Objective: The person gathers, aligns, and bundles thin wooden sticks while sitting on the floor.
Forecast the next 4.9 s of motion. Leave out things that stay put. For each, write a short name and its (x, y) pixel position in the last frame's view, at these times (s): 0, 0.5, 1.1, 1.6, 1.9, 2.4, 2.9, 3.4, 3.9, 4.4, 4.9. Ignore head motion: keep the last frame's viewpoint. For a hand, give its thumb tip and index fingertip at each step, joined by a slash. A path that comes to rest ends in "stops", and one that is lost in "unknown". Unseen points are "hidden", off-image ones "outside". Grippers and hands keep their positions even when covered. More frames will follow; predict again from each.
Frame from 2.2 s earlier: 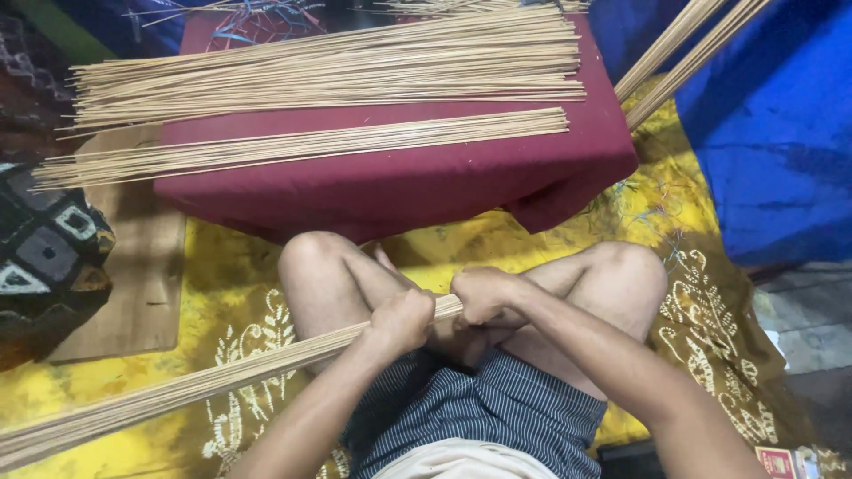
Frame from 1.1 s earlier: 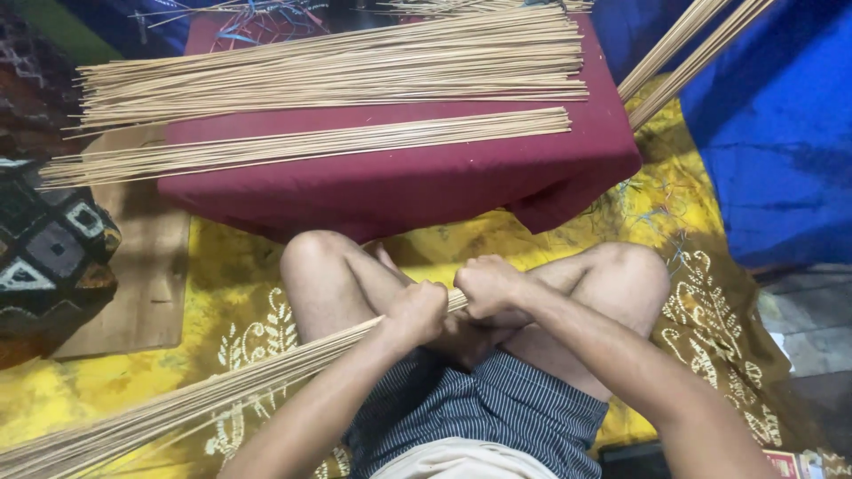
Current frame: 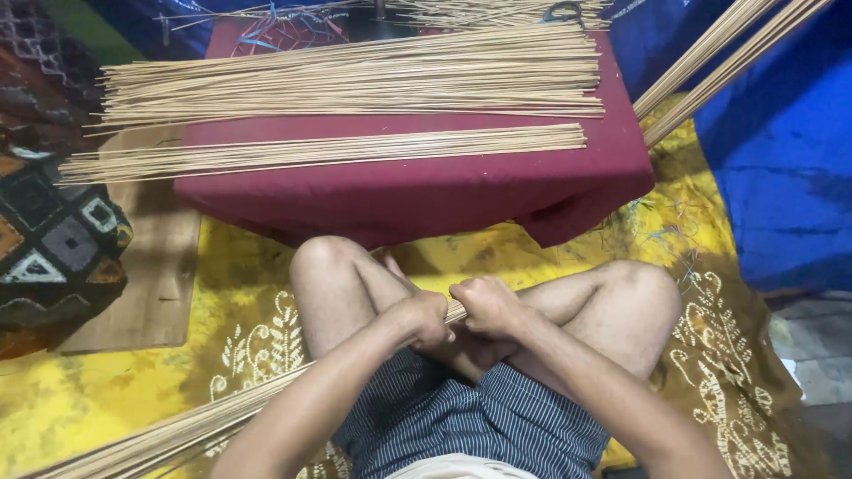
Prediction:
bundle of thin wooden sticks: (246, 403) (258, 422) (246, 404) (236, 390) (378, 363) (237, 390) (388, 368) (249, 428) (259, 411) (256, 405) (370, 355)
left hand: (444, 341)/(426, 343) (453, 345)/(433, 348) (440, 349)/(437, 331) (464, 344)/(444, 307) (452, 343)/(443, 343) (441, 319)/(437, 311) (463, 349)/(452, 348) (463, 348)/(441, 334) (465, 340)/(442, 320) (452, 340)/(436, 338) (408, 338)/(405, 346)
right hand: (458, 320)/(459, 301) (503, 243)/(461, 260) (475, 336)/(465, 281) (483, 305)/(487, 298) (473, 305)/(474, 295) (462, 317)/(475, 296) (478, 312)/(477, 301) (477, 312)/(481, 296) (479, 297)/(478, 287) (502, 242)/(460, 246) (501, 229)/(481, 226)

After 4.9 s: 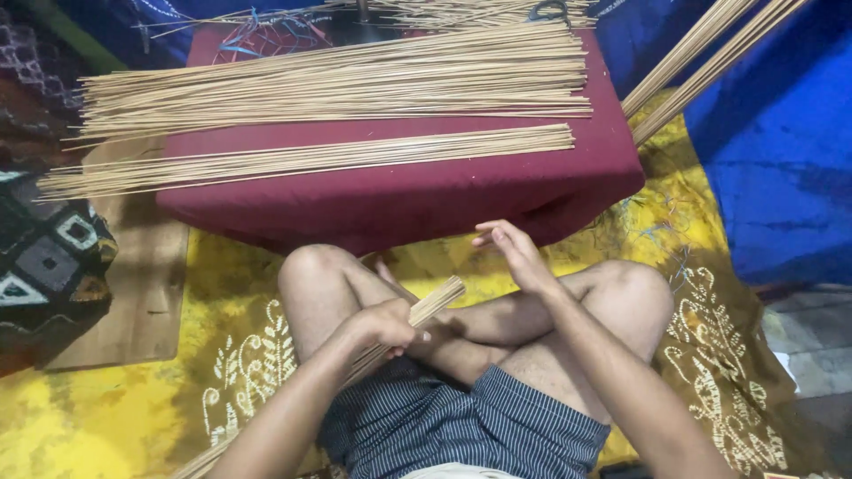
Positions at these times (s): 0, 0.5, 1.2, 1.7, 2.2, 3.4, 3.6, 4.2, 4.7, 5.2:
bundle of thin wooden sticks: (366, 363) (368, 350) (366, 349) (358, 350) (341, 382) (359, 375) (362, 372) (369, 374) (369, 382) (370, 382)
single thin wooden stick: hidden hidden hidden (260, 163) (214, 272) (402, 342) (402, 344) (388, 379) (386, 380) hidden
left hand: (404, 344)/(401, 353) (420, 317)/(404, 320) (418, 312)/(405, 313) (416, 316)/(403, 315) (413, 348)/(400, 350) (429, 320)/(423, 319) (433, 320)/(423, 323) (440, 325)/(425, 327) (450, 326)/(429, 321) (447, 321)/(433, 324)
right hand: (494, 232)/(475, 229) (498, 158)/(498, 152) (493, 139)/(494, 137) (489, 198)/(481, 195) (467, 280)/(452, 274) (470, 280)/(482, 264) (467, 283)/(481, 271) (463, 283)/(471, 268) stops

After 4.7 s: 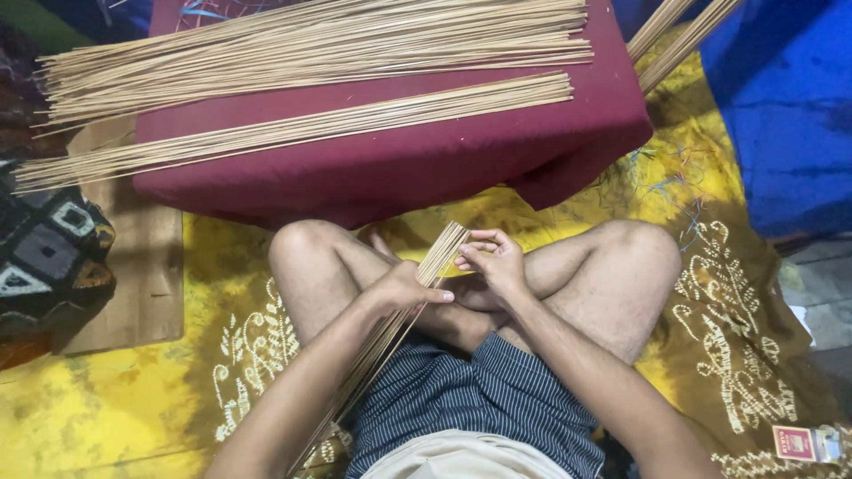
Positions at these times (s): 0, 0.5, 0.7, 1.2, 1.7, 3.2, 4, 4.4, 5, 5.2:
bundle of thin wooden sticks: (373, 353) (375, 352) (372, 361) (230, 407) (238, 390) (231, 361) (253, 312) (253, 319) stops
left hand: (453, 294)/(431, 290) (449, 290)/(435, 292) (448, 290)/(433, 295) (440, 325)/(425, 321) (436, 325)/(417, 318) (433, 303)/(430, 296) (432, 221)/(435, 192) (428, 218)/(428, 185) (424, 195)/(421, 189) (421, 204)/(423, 185)
right hand: (463, 247)/(473, 234) (466, 247)/(475, 233) (470, 247)/(476, 234) (492, 205)/(448, 223) (517, 197)/(465, 212) (478, 296)/(472, 261) (487, 258)/(487, 247) (490, 264)/(489, 248) stops

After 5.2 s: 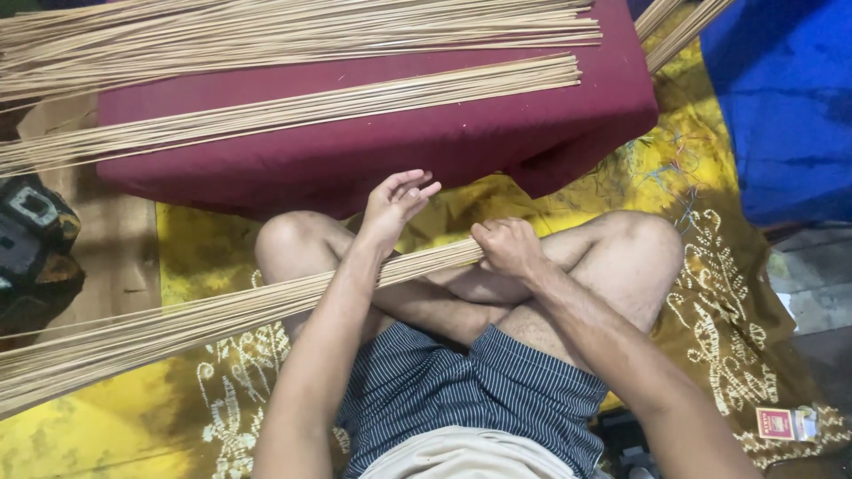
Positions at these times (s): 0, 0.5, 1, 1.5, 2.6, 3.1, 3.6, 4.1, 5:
bundle of thin wooden sticks: (240, 311) (237, 316) (223, 309) (226, 343) (237, 365) (240, 360) (241, 360) (234, 365) (210, 393)
single thin wooden stick: hidden hidden hidden hidden hidden hidden hidden (331, 108) (384, 307)
left hand: (416, 191)/(418, 172) (463, 298)/(435, 275) (431, 285)/(411, 265) (406, 285)/(401, 278) (379, 269)/(362, 260) (389, 264)/(365, 256) (392, 264)/(367, 258) (392, 266)/(367, 257) (413, 294)/(372, 248)
right hand: (485, 255)/(484, 237) (484, 254)/(483, 240) (470, 257)/(467, 244) (451, 296)/(457, 253) (479, 127)/(476, 123) (495, 88)/(478, 71) (491, 84)/(486, 79) (506, 97)/(503, 95) (455, 286)/(448, 284)

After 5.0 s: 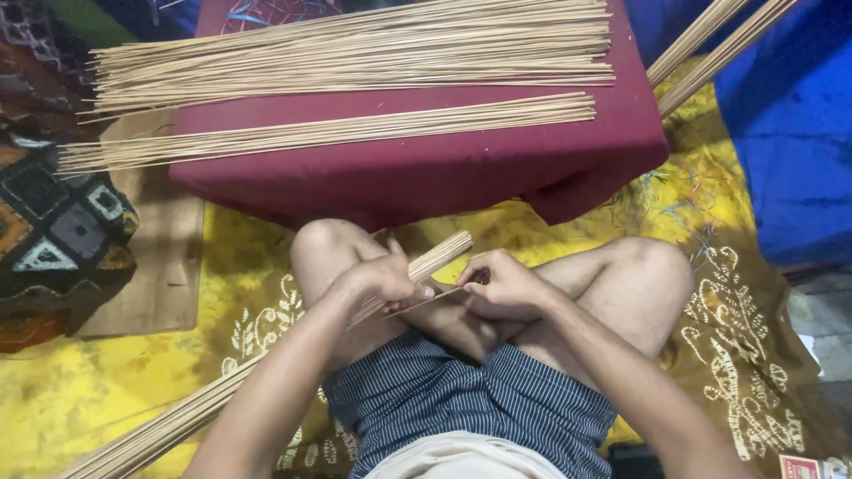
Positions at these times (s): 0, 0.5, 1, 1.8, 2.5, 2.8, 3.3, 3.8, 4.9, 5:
bundle of thin wooden sticks: (233, 385) (344, 325) (379, 340) (382, 348) (379, 352) (370, 354) (246, 375) (246, 362) (242, 372) (242, 358)
single thin wooden stick: (399, 311) (397, 307) (402, 351) (410, 369) hidden hidden hidden hidden hidden hidden
left hand: (428, 300)/(390, 256) (415, 295)/(398, 303) (450, 286)/(433, 295) (461, 301)/(440, 304) (452, 302)/(437, 306) (451, 304)/(429, 311) (432, 343)/(416, 329) (424, 331)/(422, 322) (447, 309)/(432, 308) (436, 307)/(427, 307)
right hand: (469, 293)/(462, 291) (489, 250)/(489, 236) (477, 254)/(487, 240) (478, 251)/(486, 236) (478, 250)/(485, 237) (524, 217)/(508, 220) (528, 205)/(479, 218) (482, 234)/(446, 256) (486, 270)/(487, 259) (483, 277)/(482, 259)

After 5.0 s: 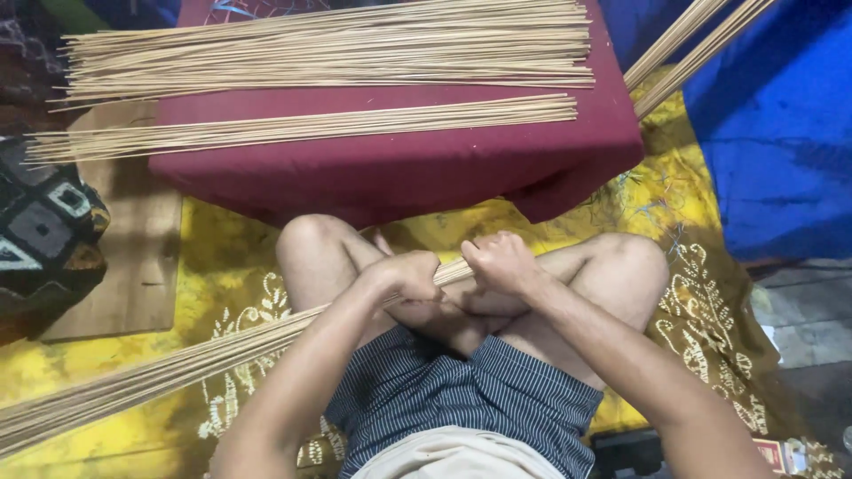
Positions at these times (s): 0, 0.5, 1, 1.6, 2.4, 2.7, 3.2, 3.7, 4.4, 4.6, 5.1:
bundle of thin wooden sticks: (233, 350) (232, 309) (257, 314) (262, 310) (263, 307) (262, 311) (256, 307) (245, 304) (248, 305) stops
left hand: (431, 300)/(422, 300) (428, 283)/(423, 269) (421, 268)/(418, 262) (428, 274)/(425, 267) (424, 273)/(421, 270) (426, 274)/(424, 271) (420, 278)/(419, 281) (422, 277)/(427, 273) (420, 256)/(417, 256) (414, 254)/(415, 253) (413, 257)/(414, 260)
right hand: (476, 272)/(476, 254) (483, 274)/(487, 261) (532, 190)/(506, 191) (578, 172)/(520, 173) (595, 167)/(533, 174) (546, 185)/(489, 196) (479, 224)/(475, 210) (478, 300)/(482, 287) (471, 240)/(472, 245) (462, 278)/(457, 241) (492, 200)/(457, 218)

